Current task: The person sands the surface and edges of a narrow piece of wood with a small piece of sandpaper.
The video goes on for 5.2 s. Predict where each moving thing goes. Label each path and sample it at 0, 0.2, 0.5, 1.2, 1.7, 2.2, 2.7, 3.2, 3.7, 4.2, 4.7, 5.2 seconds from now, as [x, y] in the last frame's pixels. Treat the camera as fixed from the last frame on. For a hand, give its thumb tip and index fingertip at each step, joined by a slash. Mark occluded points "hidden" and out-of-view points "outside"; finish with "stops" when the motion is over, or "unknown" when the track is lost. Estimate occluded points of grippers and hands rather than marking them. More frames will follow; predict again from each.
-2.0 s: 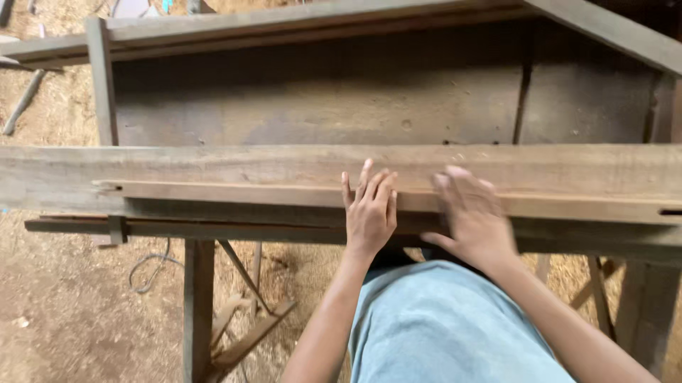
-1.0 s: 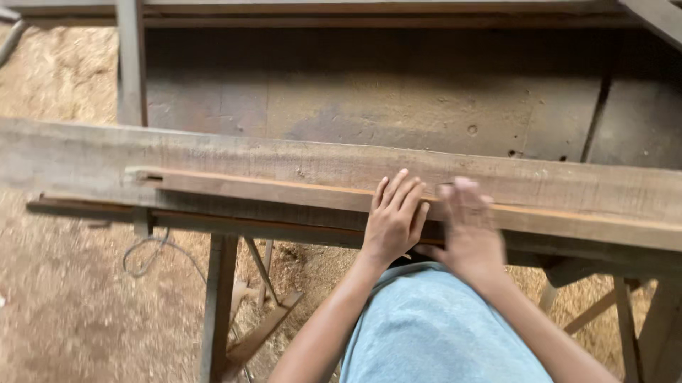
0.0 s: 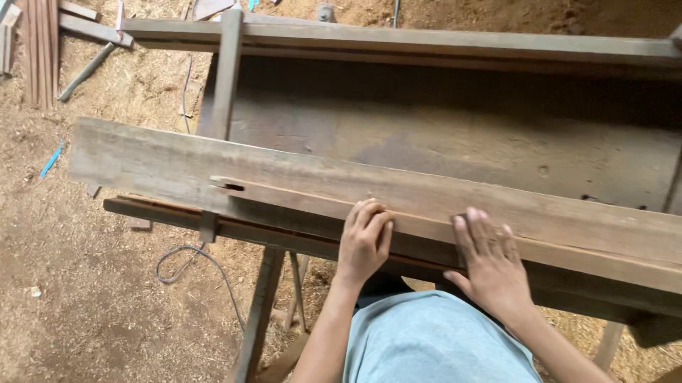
narrow slotted piece of wood: [503, 244] [470, 243] [459, 237] [471, 239] [466, 237] [431, 230] [387, 223] [348, 209] [389, 218] [439, 229] [456, 233] [484, 240]
small dark piece of sandpaper: [465, 236] [410, 223] [387, 224] [401, 226] [399, 228] [353, 217] [293, 204] [251, 193] [263, 194] [327, 215] [359, 224] [390, 229]
left hand: [389, 221]/[390, 214] [366, 224]/[368, 214] [357, 224]/[360, 207] [345, 215]/[346, 196] [313, 191]/[313, 179] [293, 185]/[294, 180] [261, 179]/[264, 175] [202, 170]/[234, 157] [241, 176]/[255, 160] [279, 194]/[283, 188] [301, 199]/[305, 200] [364, 216]/[366, 205]
right hand: [431, 272]/[449, 215] [384, 264]/[406, 203] [352, 254]/[384, 190] [390, 258]/[400, 208] [393, 248]/[403, 198] [342, 235]/[349, 193] [288, 221]/[294, 181] [251, 212]/[247, 172] [260, 213]/[256, 172] [315, 231]/[319, 195] [357, 244]/[360, 206] [398, 246]/[398, 209]

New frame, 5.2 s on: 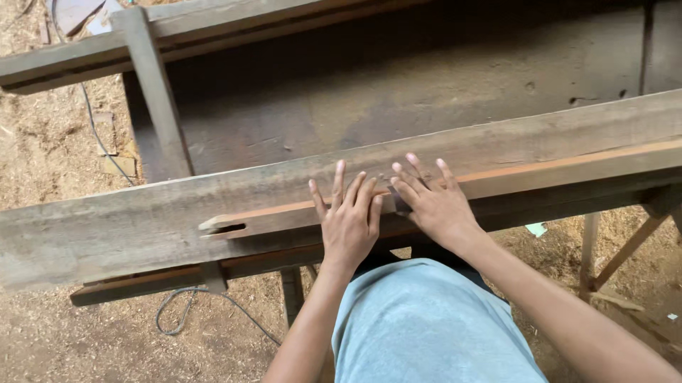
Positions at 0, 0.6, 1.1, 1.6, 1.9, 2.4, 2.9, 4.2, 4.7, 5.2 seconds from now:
narrow slotted piece of wood: [511, 179] [543, 172] [526, 177] [527, 175] [540, 171] [546, 170] [522, 176] [594, 162] [584, 164] [579, 148]
small dark piece of sandpaper: [403, 199] [466, 182] [476, 182] [545, 170] [577, 162] [617, 160] [657, 156] outside outside outside
left hand: [379, 199]/[373, 185] [423, 178]/[412, 179] [466, 186]/[452, 177] [527, 179]/[519, 160] [556, 176]/[541, 158] [593, 175]/[575, 154] [601, 172]/[583, 155] outside outside outside
right hand: [417, 213]/[404, 176] [470, 201]/[453, 165] [495, 201]/[480, 162] [546, 184]/[534, 144] [586, 178]/[576, 139] [619, 170]/[604, 130] [649, 176]/[625, 132] outside outside outside

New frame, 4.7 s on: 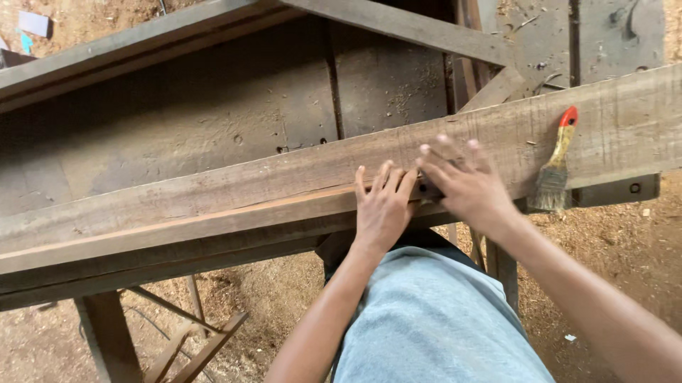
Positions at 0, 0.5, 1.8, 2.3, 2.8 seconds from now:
narrow slotted piece of wood: [181, 230] [177, 215] [186, 220] [183, 216] [188, 213]
small dark piece of sandpaper: [429, 186] [484, 154] [469, 168] [481, 168] [464, 169]
left hand: [410, 201]/[412, 170] [422, 180]/[407, 153] [435, 220]/[423, 159] [446, 208]/[431, 157] [445, 192]/[443, 151]
right hand: [455, 201]/[433, 155] [457, 174]/[476, 120] [486, 167]/[463, 151] [485, 161]/[477, 132] [445, 193]/[460, 154]

